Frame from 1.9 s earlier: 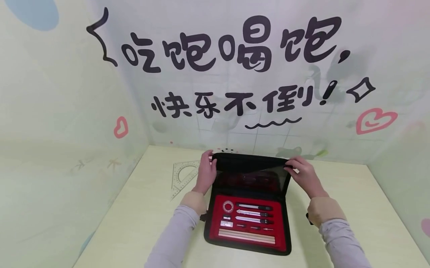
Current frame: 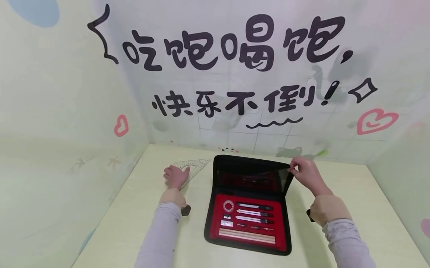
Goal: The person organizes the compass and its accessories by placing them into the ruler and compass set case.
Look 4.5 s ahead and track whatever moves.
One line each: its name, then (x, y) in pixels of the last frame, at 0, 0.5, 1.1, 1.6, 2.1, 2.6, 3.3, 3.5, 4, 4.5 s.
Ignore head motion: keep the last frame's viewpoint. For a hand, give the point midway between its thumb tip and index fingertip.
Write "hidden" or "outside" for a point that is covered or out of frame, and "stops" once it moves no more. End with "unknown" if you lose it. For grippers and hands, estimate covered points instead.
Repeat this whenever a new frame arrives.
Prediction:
clear triangle ruler with protractor: (187, 169) (187, 171) (185, 172) (191, 182) (187, 179) (189, 179) (185, 175) (171, 170) (242, 161) (258, 161)
left hand: (176, 166) (177, 181) (172, 179) (172, 189) (173, 187) (174, 188) (166, 183) (156, 178) (217, 162) (236, 159)

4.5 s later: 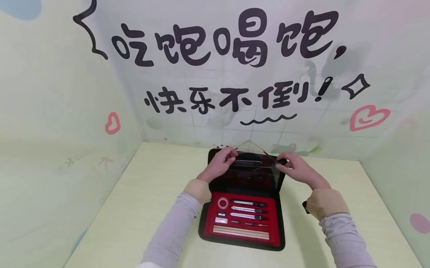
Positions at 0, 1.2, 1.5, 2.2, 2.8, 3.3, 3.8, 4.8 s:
left hand: (230, 157) (229, 162) (226, 158) (222, 158) (221, 159) (220, 158) (222, 154) (230, 159)

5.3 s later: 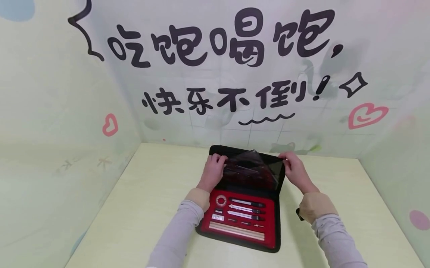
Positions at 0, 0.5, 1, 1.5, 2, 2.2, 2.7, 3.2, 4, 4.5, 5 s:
left hand: (221, 161) (217, 162) (217, 160) (215, 161) (216, 161) (215, 161) (214, 166) (243, 159) (244, 162) (243, 166) (222, 149)

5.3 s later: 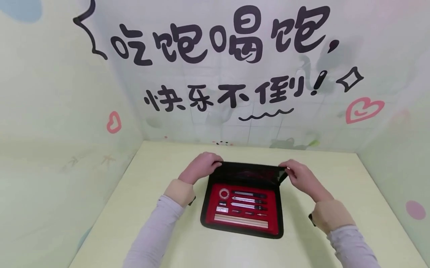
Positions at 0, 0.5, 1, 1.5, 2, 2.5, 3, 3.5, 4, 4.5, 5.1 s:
black zippered compass set case: (245, 197) (244, 206) (243, 206) (244, 208) (246, 208) (248, 206) (250, 204) (254, 208) stops
left hand: (216, 164) (210, 211) (210, 222) (239, 194) (264, 187) (273, 182) (276, 175) (280, 180) (278, 177) (278, 174) (280, 178)
right hand: (277, 169) (273, 220) (269, 232) (282, 200) (276, 194) (277, 183) (276, 178) (281, 183) (279, 180) (279, 177) (283, 178)

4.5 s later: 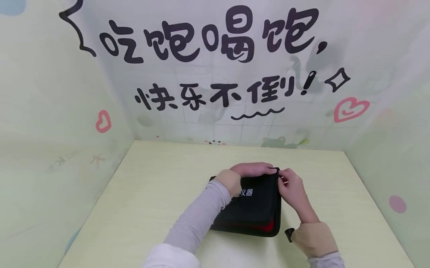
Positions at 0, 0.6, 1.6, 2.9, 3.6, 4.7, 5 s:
black zippered compass set case: (247, 203) (247, 205) (247, 206) (242, 192) (247, 207) (259, 211) (263, 212)
left hand: (270, 172) (272, 176) (271, 180) (203, 202) (210, 206) (224, 212) (212, 208)
right hand: (270, 175) (274, 176) (278, 189) (278, 203) (282, 209) (241, 217) (246, 217)

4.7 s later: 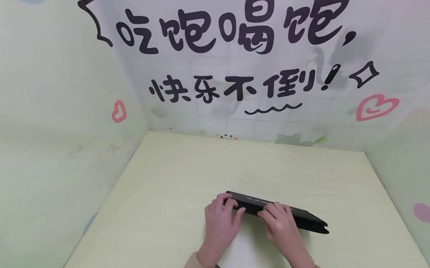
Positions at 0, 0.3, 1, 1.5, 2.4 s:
black zippered compass set case: (272, 210) (276, 212) (279, 211) (264, 204) (249, 206)
left hand: (235, 209) (223, 204) (221, 205) (207, 196) (215, 230)
right hand: (253, 215) (258, 216) (251, 210) (274, 219) (270, 228)

